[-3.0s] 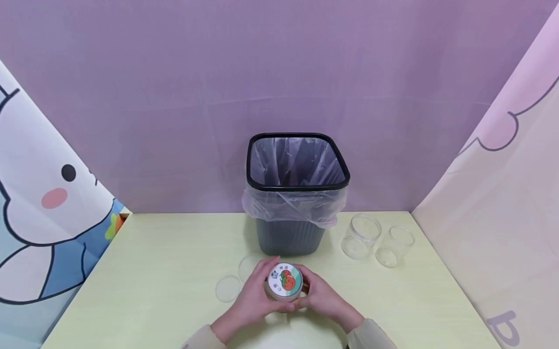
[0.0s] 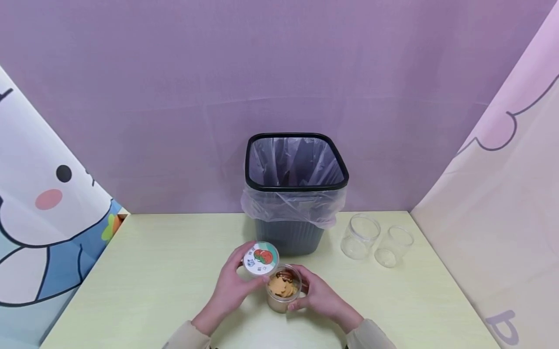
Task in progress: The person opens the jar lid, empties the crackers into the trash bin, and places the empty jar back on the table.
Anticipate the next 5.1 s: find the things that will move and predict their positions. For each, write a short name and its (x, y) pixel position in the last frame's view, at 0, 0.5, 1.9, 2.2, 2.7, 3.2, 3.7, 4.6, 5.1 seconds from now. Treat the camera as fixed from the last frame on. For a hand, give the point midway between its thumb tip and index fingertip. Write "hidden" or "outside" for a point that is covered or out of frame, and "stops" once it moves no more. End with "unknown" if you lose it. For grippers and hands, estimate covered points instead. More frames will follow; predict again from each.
round jar lid with fruit label: (261, 259) (233, 254) (206, 267) stops
left hand: (260, 260) (232, 254) (204, 268) (203, 267) (203, 246) (215, 219) (242, 195) (256, 170) (251, 164)

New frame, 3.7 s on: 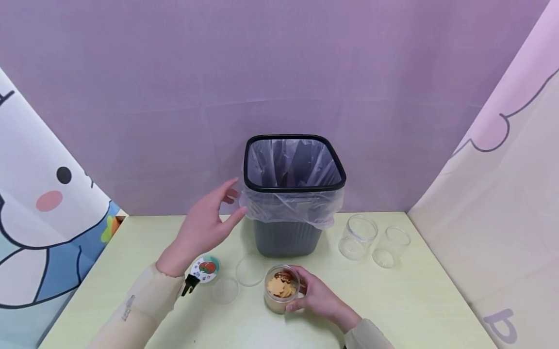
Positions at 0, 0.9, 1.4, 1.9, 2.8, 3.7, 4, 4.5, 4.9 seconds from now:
clear plastic jar: (281, 289) (282, 289) (282, 288) (284, 287) (334, 250) (376, 193) (369, 176) (361, 160) (356, 152)
bunch of golden crackers: (281, 286) (282, 286) (282, 285) (284, 284) (333, 248) (374, 190) (368, 173) (358, 158) (352, 153)
left hand: (241, 196) (254, 171) (249, 166) stops
right hand: (283, 289) (283, 288) (283, 288) (285, 286) (336, 246) (377, 189) (373, 173) (362, 157) (354, 153)

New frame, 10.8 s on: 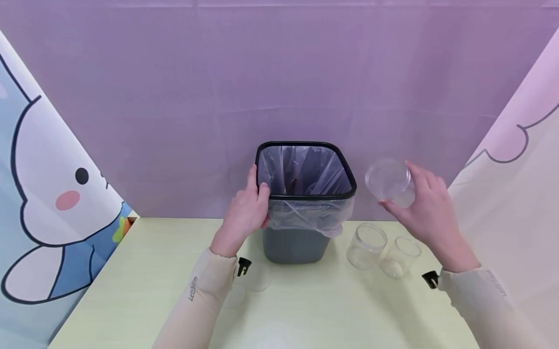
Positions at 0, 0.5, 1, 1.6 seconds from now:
clear plastic jar: (390, 183) (385, 217) (371, 253) (358, 276)
right hand: (392, 184) (387, 218) (373, 255) (361, 273)

